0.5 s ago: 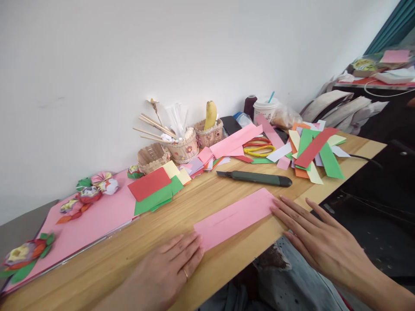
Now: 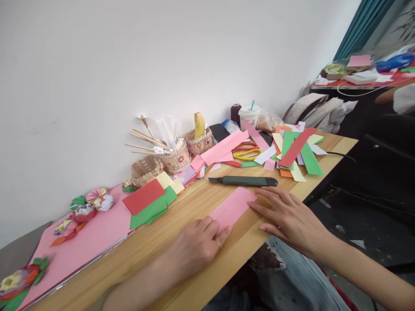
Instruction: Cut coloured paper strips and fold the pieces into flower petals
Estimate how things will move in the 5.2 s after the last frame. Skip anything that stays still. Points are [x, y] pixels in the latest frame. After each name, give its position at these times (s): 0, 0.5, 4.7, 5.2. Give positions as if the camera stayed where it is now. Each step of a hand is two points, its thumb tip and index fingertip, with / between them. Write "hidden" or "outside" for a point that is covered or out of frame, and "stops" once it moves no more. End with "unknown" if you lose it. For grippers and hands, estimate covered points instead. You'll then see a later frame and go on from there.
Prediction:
dark green utility knife: [244, 181] [244, 181] [268, 247] [259, 234]
pink paper strip: [227, 213] [217, 220] [220, 215] [220, 215]
left hand: [222, 239]/[232, 226] [186, 264]/[186, 270] [228, 227]/[222, 197] [229, 226]/[220, 196]
right hand: [257, 225]/[249, 204] [252, 208]/[243, 195] [320, 279]/[264, 241] [300, 256]/[252, 225]

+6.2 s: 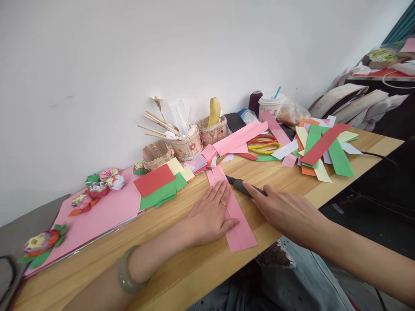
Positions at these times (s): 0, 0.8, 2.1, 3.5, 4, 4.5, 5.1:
dark green utility knife: [250, 189] [254, 167] [269, 171] stops
pink paper strip: [232, 212] [234, 220] [230, 231] [228, 218] [225, 194] [225, 194] [227, 200]
narrow pink paper strip: hidden hidden [334, 145] [311, 146] stops
right hand: [269, 204]/[247, 183] [262, 177]/[252, 163] [357, 111]/[341, 117] [228, 233]/[238, 242] [222, 186]/[231, 193] [222, 184]/[229, 198] [221, 185]/[223, 193]

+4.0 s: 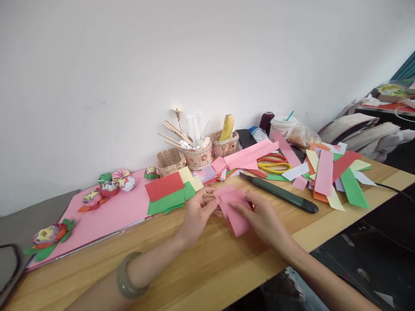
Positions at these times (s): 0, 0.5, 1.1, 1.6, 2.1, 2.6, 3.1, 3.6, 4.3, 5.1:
pink paper strip: [235, 210] [235, 210] [237, 216] [237, 218] [240, 220] [242, 227] [227, 224] [222, 228] [226, 236] [224, 221]
left hand: [221, 197]/[217, 192] [227, 199]/[220, 196] [227, 201]/[222, 206] [227, 201]/[222, 207] [227, 203]/[224, 210] [228, 207]/[227, 208] [213, 208]/[215, 212] [210, 208]/[213, 211] [199, 215]/[202, 224] [233, 239]/[232, 215]
right hand: [232, 201]/[240, 209] [234, 200]/[238, 214] [233, 201]/[233, 209] [234, 201]/[234, 211] [237, 198]/[236, 205] [231, 203]/[230, 212] [229, 222]/[223, 204] [239, 305]/[221, 240] outside/[241, 246] [276, 197]/[274, 182]

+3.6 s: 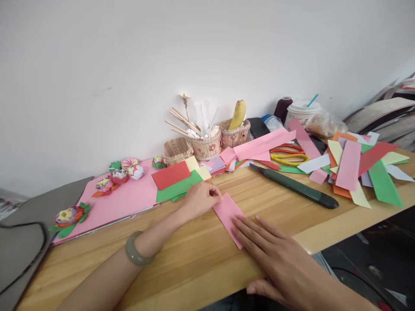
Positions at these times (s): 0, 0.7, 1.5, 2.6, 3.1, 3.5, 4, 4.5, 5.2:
dark green utility knife: [294, 186] [294, 186] [291, 182] [299, 247] [301, 247] [295, 245] [291, 240] [276, 221] [281, 190]
pink paper strip: [231, 219] [234, 227] [232, 212] [233, 213] [232, 214] [233, 213] [234, 213] [234, 212] [215, 221]
left hand: [218, 198]/[221, 202] [207, 206]/[210, 214] [241, 231]/[241, 207] [235, 217]/[241, 210] [230, 210]/[241, 206] [233, 211]/[240, 205] [234, 212]/[237, 208] [230, 209]/[237, 204] [213, 223]/[210, 210]
right hand: [247, 294]/[230, 231] [274, 306]/[251, 238] [291, 191]/[289, 174] [326, 268]/[291, 245] [327, 268]/[292, 247] [326, 265]/[288, 241] [323, 263]/[286, 238] [296, 235]/[270, 216] [286, 193]/[278, 179]

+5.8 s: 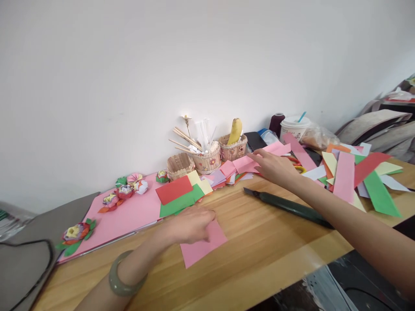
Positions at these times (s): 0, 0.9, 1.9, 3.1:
pink paper strip: [203, 243] [186, 204] stops
pink paper strip: [261, 157] [287, 248] [276, 245] [252, 242]
left hand: [208, 238]/[206, 231] [234, 258]/[228, 268] [216, 241]/[220, 241] [235, 264]/[258, 254]
right hand: [257, 163]/[248, 155] [263, 262]/[256, 270] [235, 246]/[240, 258] [251, 235]/[250, 199]

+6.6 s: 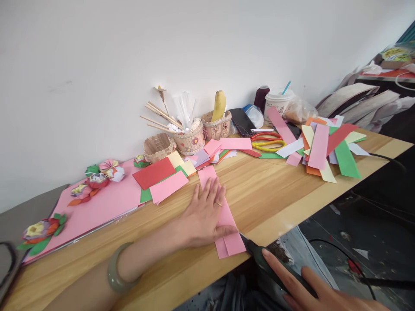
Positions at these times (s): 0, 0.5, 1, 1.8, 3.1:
dark green utility knife: hidden hidden hidden [248, 215] [262, 169]
pink paper strip: [222, 214] [223, 214] [223, 213] [223, 214] [226, 222]
left hand: [240, 230]/[224, 187] [243, 241]/[223, 186] [243, 240]/[223, 186] [243, 241]/[223, 185] [239, 251]/[238, 198]

